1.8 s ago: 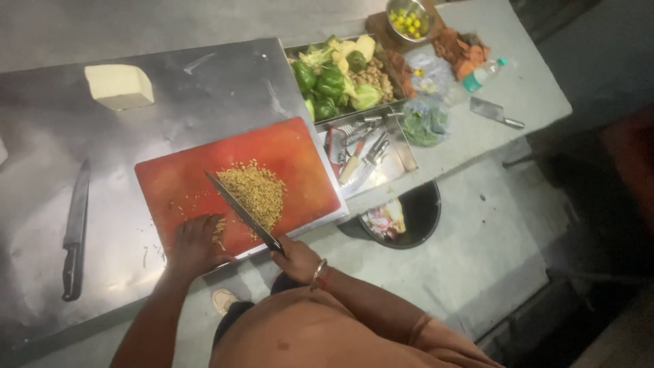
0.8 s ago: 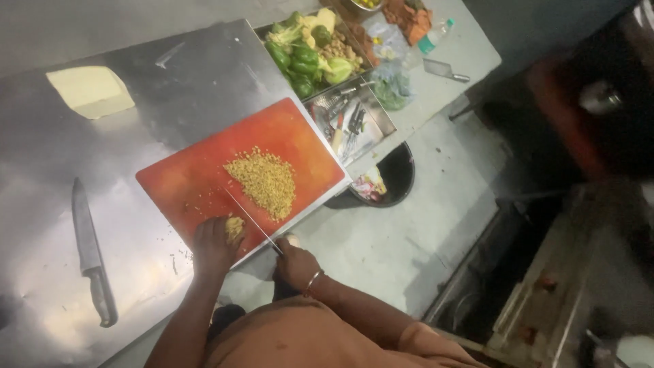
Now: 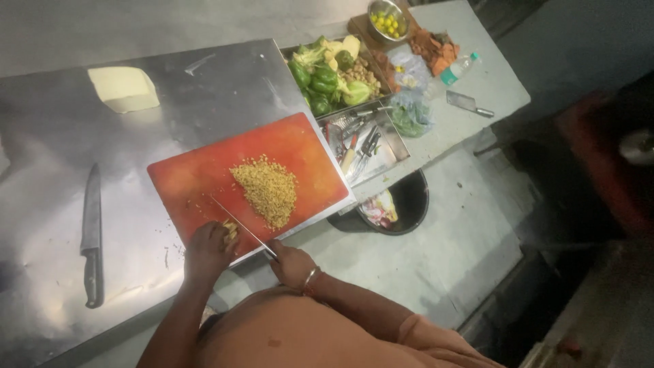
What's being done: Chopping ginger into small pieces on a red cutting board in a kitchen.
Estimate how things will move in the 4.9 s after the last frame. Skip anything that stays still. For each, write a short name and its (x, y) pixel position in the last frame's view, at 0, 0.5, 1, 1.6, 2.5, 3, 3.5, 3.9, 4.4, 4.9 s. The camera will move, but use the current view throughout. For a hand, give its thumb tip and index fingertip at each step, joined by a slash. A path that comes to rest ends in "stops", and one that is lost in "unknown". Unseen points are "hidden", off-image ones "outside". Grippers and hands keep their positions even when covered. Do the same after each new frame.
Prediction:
black-handled chef's knife: (246, 230) (247, 233) (243, 230) (238, 230) (226, 215) (242, 238) (217, 211) (220, 215) (235, 231) (233, 235)
right hand: (272, 263)/(270, 244) (271, 265)/(276, 256) (269, 263)/(274, 249) (260, 260)/(264, 252) (256, 255)/(262, 246) (265, 267)/(271, 257) (252, 248)/(255, 238) (253, 250)/(257, 241) (261, 260)/(265, 249) (261, 265)/(267, 255)

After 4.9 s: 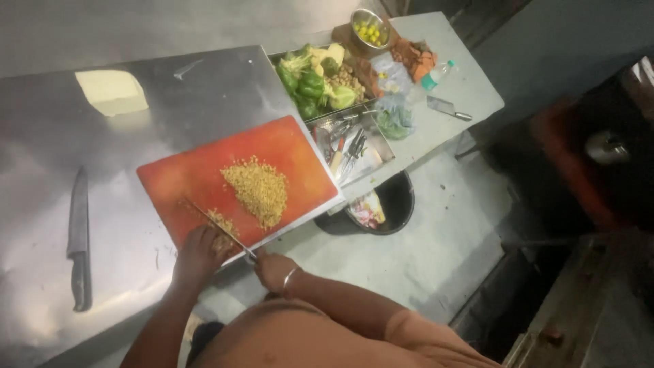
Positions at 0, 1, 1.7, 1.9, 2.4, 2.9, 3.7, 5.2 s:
black-handled chef's knife: (227, 234) (213, 217) (220, 226) (212, 222) (223, 233) (216, 227) (206, 220) (220, 232)
right hand: (257, 264)/(262, 254) (248, 256)/(253, 247) (251, 255)/(255, 247) (248, 254)/(248, 245) (249, 260)/(254, 249) (246, 258)/(250, 249) (246, 257)/(248, 250) (252, 264)/(257, 253)

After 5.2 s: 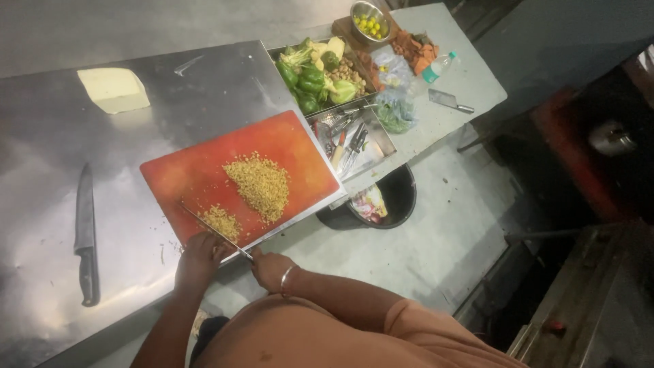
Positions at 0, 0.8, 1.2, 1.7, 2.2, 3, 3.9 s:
black-handled chef's knife: (222, 235) (208, 230) (229, 242) (232, 234) (217, 221) (221, 230) (223, 237)

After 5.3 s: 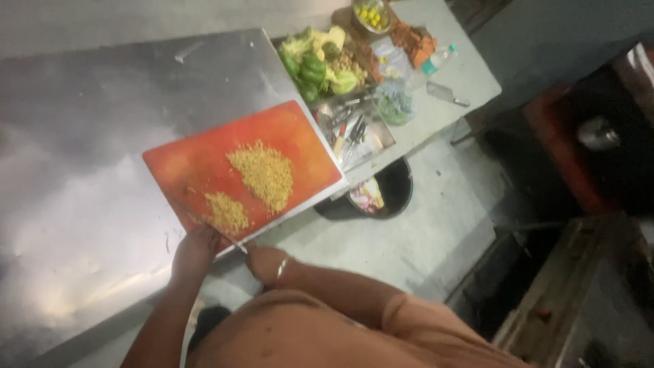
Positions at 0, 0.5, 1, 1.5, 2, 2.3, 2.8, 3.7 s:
black-handled chef's knife: (220, 232) (221, 235) (228, 225) (230, 224) (228, 224) (224, 229) (212, 228) (215, 243)
bunch of ginger strips: (213, 238) (201, 243) (185, 246) (189, 244) (209, 239) (211, 241) (207, 236) (206, 243)
left hand: (217, 236)/(216, 236) (198, 245)/(196, 235) (186, 256)/(178, 239) (192, 246)/(187, 248) (221, 245)/(198, 226) (217, 245)/(208, 237) (210, 241)/(208, 236) (205, 244)/(207, 244)
right hand: (250, 261)/(253, 250) (254, 268)/(259, 258) (258, 264)/(264, 254) (260, 263)/(266, 254) (259, 261)/(266, 251) (256, 262)/(262, 251) (244, 266)/(251, 256) (237, 278)/(246, 270)

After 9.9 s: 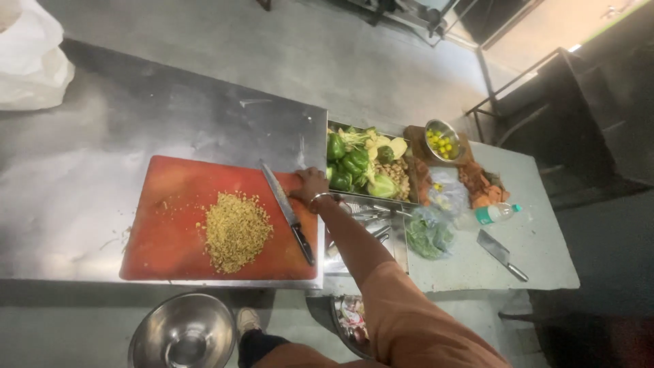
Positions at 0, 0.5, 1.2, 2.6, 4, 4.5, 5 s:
black-handled chef's knife: (289, 215) (289, 215) (289, 215) (289, 215) (168, 323) outside (266, 220)
red cutting board: (225, 217) (211, 240) stops
steel mixing bowl: hidden hidden (193, 324) (180, 343) (169, 339) outside hidden
pile of chopped ginger: (235, 231) (229, 244) (198, 269) (182, 346) (172, 345) outside hidden
right hand: (288, 197)/(296, 174) (246, 216)/(252, 194) (206, 316)/(199, 293) (185, 314)/(161, 281) (232, 340)/(225, 324) (282, 361)/(277, 355) (285, 240)/(281, 224)

